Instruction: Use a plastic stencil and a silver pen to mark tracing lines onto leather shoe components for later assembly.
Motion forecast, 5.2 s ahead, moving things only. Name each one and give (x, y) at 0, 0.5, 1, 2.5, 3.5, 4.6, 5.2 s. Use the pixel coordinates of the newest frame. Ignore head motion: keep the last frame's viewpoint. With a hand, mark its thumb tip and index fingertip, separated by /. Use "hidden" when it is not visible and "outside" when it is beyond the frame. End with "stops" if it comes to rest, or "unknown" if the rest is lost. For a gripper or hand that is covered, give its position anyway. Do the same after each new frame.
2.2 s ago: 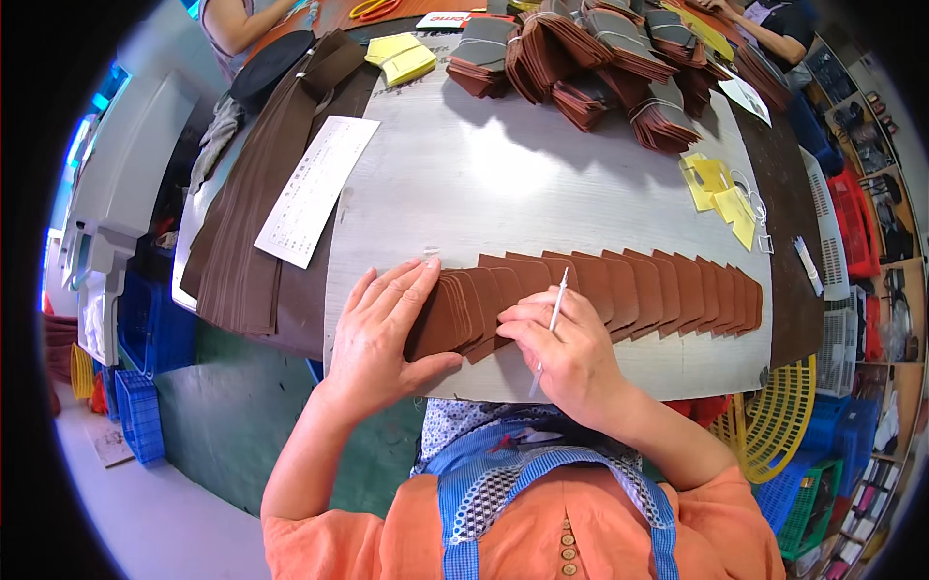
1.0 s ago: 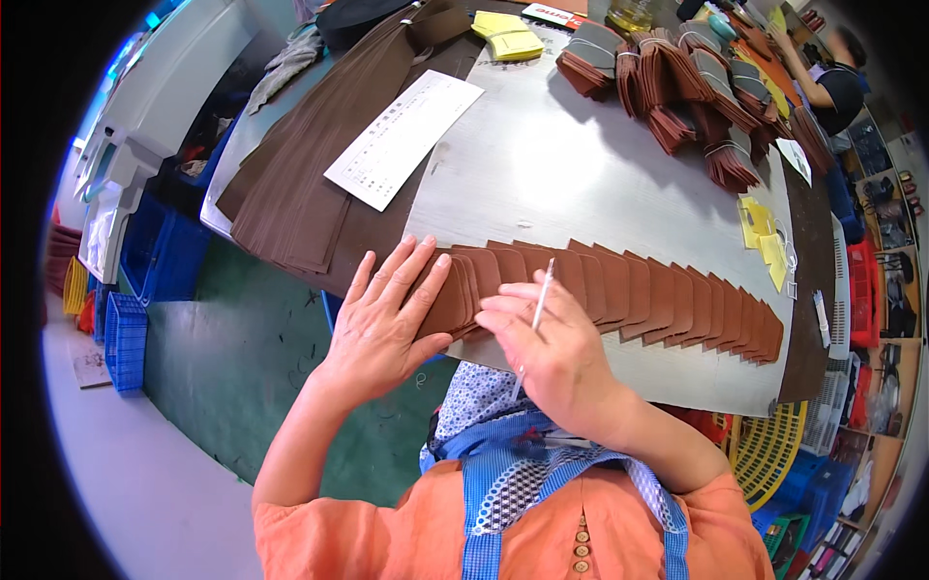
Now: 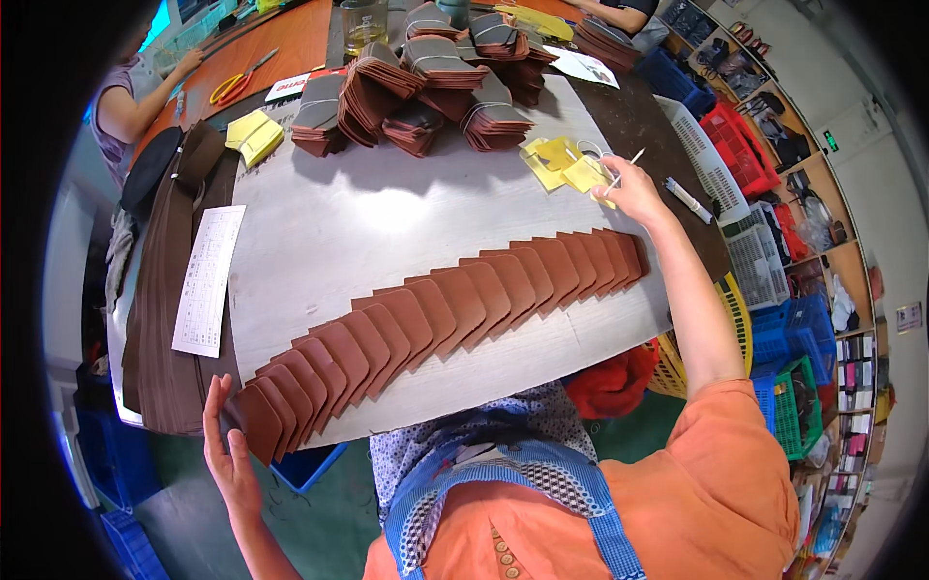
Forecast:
silver pen: (623, 173) (624, 162) hidden (281, 383) (320, 348) (376, 339) (422, 321)
yellow slotted stencil: (588, 177) (594, 180) (389, 274) (252, 427) (271, 410) (303, 385) (328, 370)
left hand: (237, 430)/(218, 377) (218, 422)/(201, 395) (305, 385)/(300, 353) (273, 449)/(277, 424) (292, 431)/(297, 405) (313, 414)/(327, 381) (333, 401)/(349, 371)
right hand: (598, 189)/(603, 163) (593, 184)/(603, 167) (388, 212)/(392, 198) (264, 401)/(268, 393) (292, 367)/(301, 364) (345, 358)/(356, 360) (387, 343)/(394, 351)

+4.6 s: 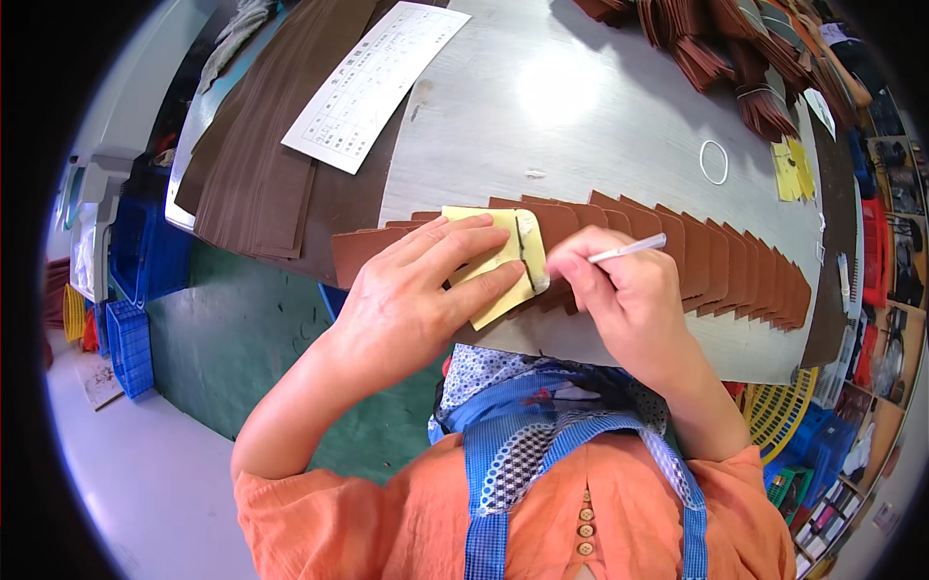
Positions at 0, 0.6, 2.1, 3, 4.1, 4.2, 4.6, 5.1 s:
silver pen: (613, 254) (673, 265) (742, 279) (752, 292) (791, 310) (809, 299) (802, 312) (802, 312)
yellow slotted stencil: (496, 264) (538, 261) (631, 258) (685, 268) (730, 278) (739, 279) (746, 278) (761, 285)
left hand: (464, 295)/(516, 268) (500, 291)/(548, 268) (582, 284)/(635, 266) (635, 285)/(686, 278) (681, 289)/(730, 284) (691, 287)/(738, 283) (704, 289)/(746, 287) (722, 294)/(760, 292)
right hand: (564, 255)/(566, 261) (626, 266)/(617, 276) (711, 270)/(695, 274) (731, 285)/(718, 286) (777, 299)/(761, 303) (797, 287)/(777, 287) (786, 303)/(771, 305) (792, 305)/(777, 308)

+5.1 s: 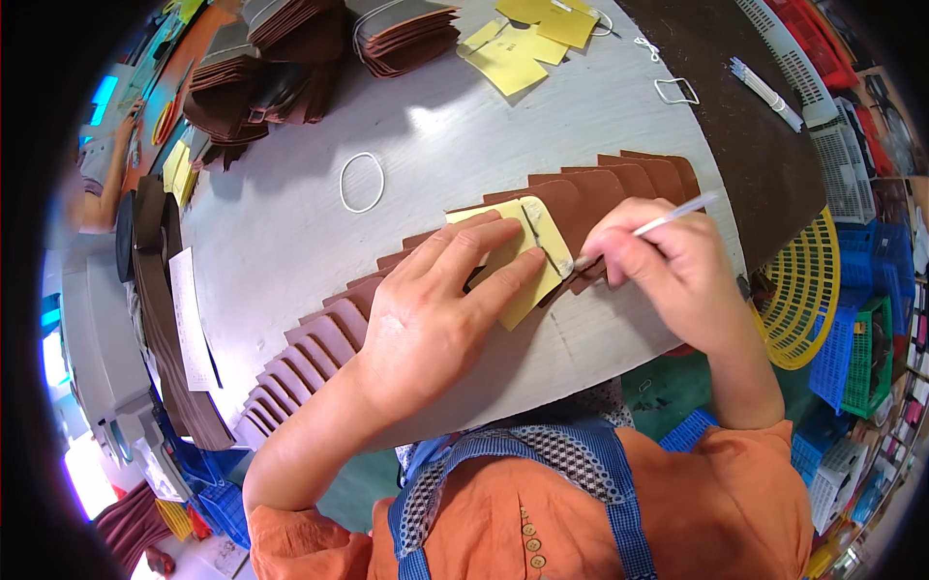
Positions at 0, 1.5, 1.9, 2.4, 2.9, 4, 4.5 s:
silver pen: (646, 228) (719, 206) (728, 181) (744, 169) (720, 218) (264, 407) (375, 247)
stack of brown leather pieces: (472, 246) (472, 246) (472, 246) (472, 246) (472, 246) (327, 338) (375, 272)
yellow slotted stencil: (514, 258) (599, 226) (626, 219) (644, 209) (508, 70) stops
left hand: (489, 295)/(544, 254) (584, 254)/(644, 223) (612, 241)/(669, 216) (633, 236)/(686, 209) (446, 162)/(514, 70) (303, 419)/(223, 396) (341, 362)/(280, 338)
right hand: (603, 239)/(597, 251) (689, 208)/(675, 218) (705, 175)/(688, 182) (731, 161)/(712, 168) (705, 215)/(711, 185) (293, 426)/(239, 413) (328, 249)/(314, 229)

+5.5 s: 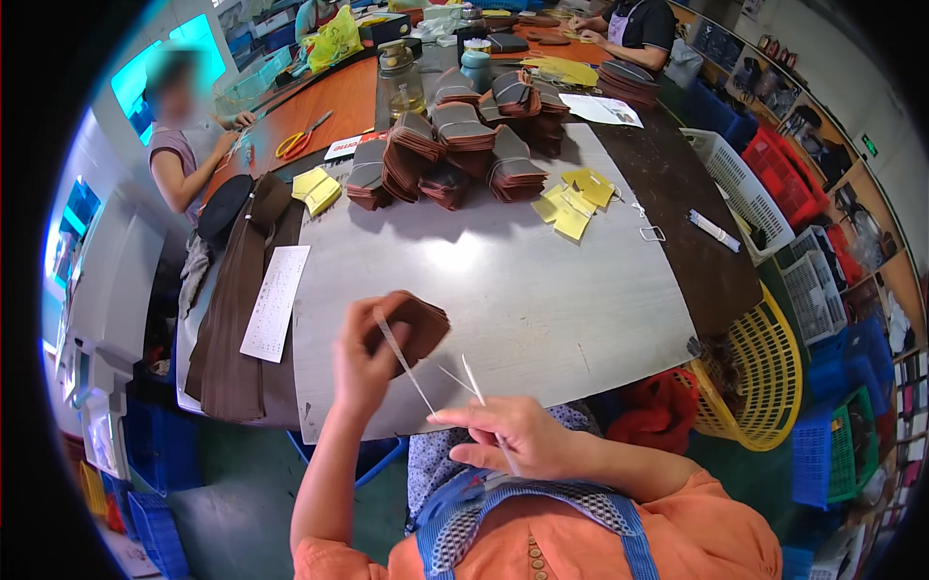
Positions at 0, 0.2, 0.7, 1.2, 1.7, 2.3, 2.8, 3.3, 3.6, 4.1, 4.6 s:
silver pen: (488, 410) (509, 344) (521, 403) (550, 317) (525, 361) (528, 349) (605, 253) (649, 195) (632, 217) (677, 239) (708, 229)
stack of brown leather pieces: (409, 328) (387, 369) (473, 313) (477, 328) (477, 334) (467, 338) (731, 317) hidden hidden hidden hidden
pile of small yellow stencils: (581, 193) (581, 193) (581, 193) (581, 193) (581, 193) (581, 193) (581, 193) (581, 193) (582, 203) (617, 182) (610, 187)
white rubber band: (409, 370) (352, 381) (456, 324) (469, 326) (471, 330) (463, 332) (742, 318) hidden hidden hidden hidden
twisted white rubber band: (639, 210) (639, 210) (639, 210) (639, 210) (639, 210) (639, 210) (639, 210) (646, 211) (650, 212) (656, 213) (664, 213)
left hand: (409, 326)/(392, 298) (352, 365)/(395, 341) (467, 320)/(451, 296) (451, 312)/(458, 297) (449, 315)/(460, 300) (448, 320)/(456, 303) (595, 249)/(599, 199) (582, 215)/(573, 190) (579, 229)/(568, 198) (617, 198)/(602, 176) (481, 288)/(484, 259)
right hand: (458, 448)/(451, 433) (523, 343)/(523, 362) (471, 402)/(463, 356) (577, 294)/(535, 282) (493, 353)/(491, 355) (489, 347)/(485, 338) (753, 316)/(753, 306) (629, 223)/(627, 196) (619, 244)/(617, 217) (666, 241)/(667, 225) (689, 225)/(686, 209)

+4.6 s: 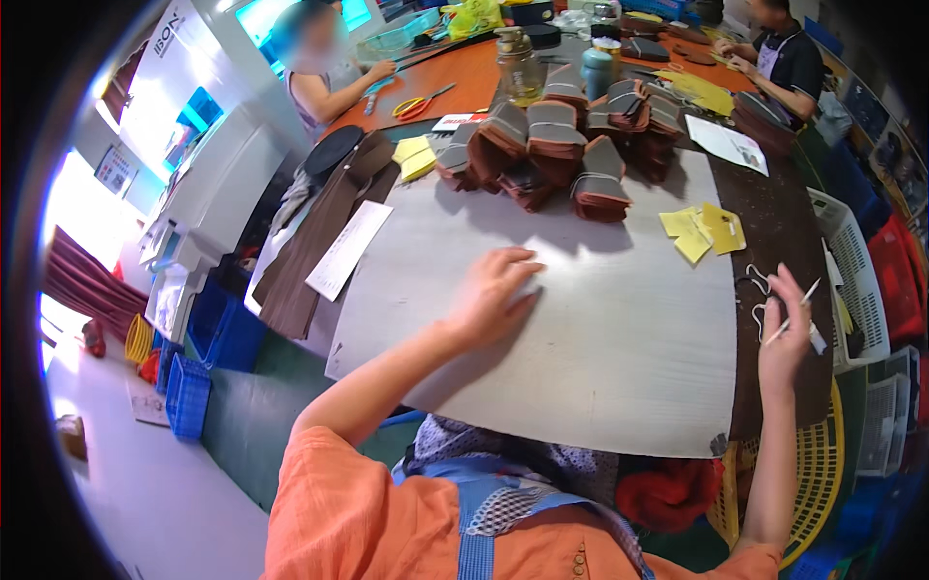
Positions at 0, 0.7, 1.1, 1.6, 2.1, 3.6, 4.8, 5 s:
silver pen: (791, 313) (651, 288) (541, 274) (447, 250) (445, 275) (431, 255) (449, 134) (452, 118)
bundle of large yellow stencils: (417, 159) (427, 159) (415, 162) (405, 225) (393, 249) (398, 239) (368, 280) (371, 275)
bundle of narrow yellow stencils: (409, 149) (420, 150) (420, 154) (410, 216) (399, 239) (402, 231) (419, 148) (405, 140)
left hand: (531, 296)/(542, 269) (435, 162)/(407, 160) (415, 175)/(413, 168) (397, 245)/(417, 237) (423, 300)/(391, 235) (400, 291)/(399, 252) (357, 312)/(368, 299) (357, 290)/(374, 282)

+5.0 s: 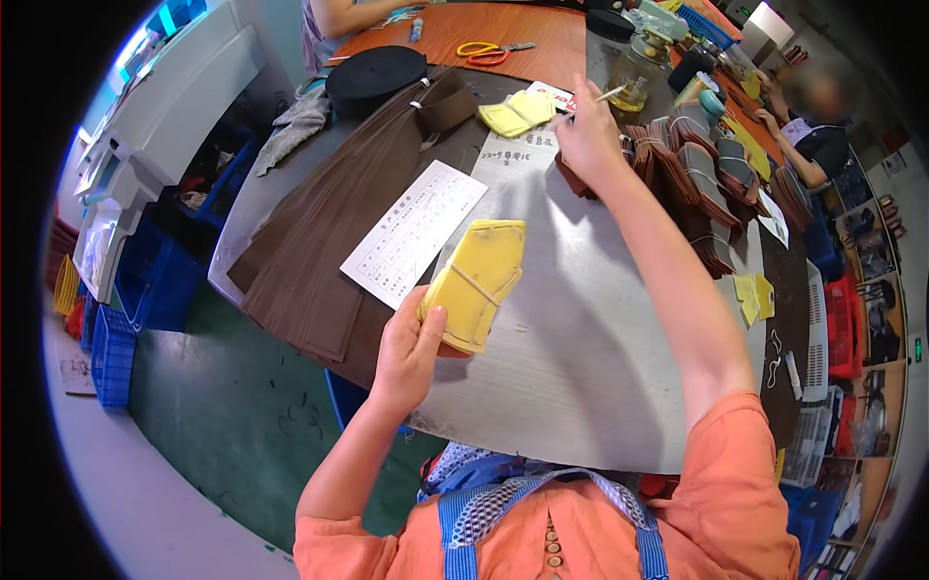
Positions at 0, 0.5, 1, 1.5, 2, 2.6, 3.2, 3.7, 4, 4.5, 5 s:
silver pen: (595, 100) (589, 290) (631, 242) (662, 206) (685, 176) (733, 370) (702, 396) (707, 446) (696, 409) (678, 355) (719, 345)
bundle of large yellow stencils: (475, 286) (522, 286) (555, 271) (512, 196) (550, 208) stops
white rubber band: (473, 284) (534, 271) (717, 307) hidden hidden hidden hidden hidden hidden hidden hidden
bundle of grey-backed leather pieces: (660, 162) (660, 162) (660, 162) (660, 162) (656, 165) (677, 319) (640, 370) (597, 482) (630, 408) (634, 343) (648, 335)
white rubber band: hidden hidden hidden hidden hidden (677, 333) (640, 390) (648, 491) (744, 385) (795, 360) (795, 360)
left hand: (446, 304)/(459, 288) (502, 312)/(499, 289) (540, 316)/(545, 293) (503, 205)/(492, 201) (536, 236)/(531, 183) (662, 349)/(661, 281) (646, 407)/(647, 338) (580, 514)/(624, 449) (639, 449)/(635, 403) (653, 364)/(637, 347) (648, 352)/(634, 332)
right hand: (561, 115)/(558, 102) (545, 290)/(555, 286) (721, 289)/(715, 291) (723, 245)/(741, 213) (667, 181)/(676, 152) (697, 352)/(704, 323) (659, 407)/(675, 398) (673, 474)/(678, 465) (740, 337)/(730, 343) (614, 399)/(663, 332) (674, 363)/(693, 327)

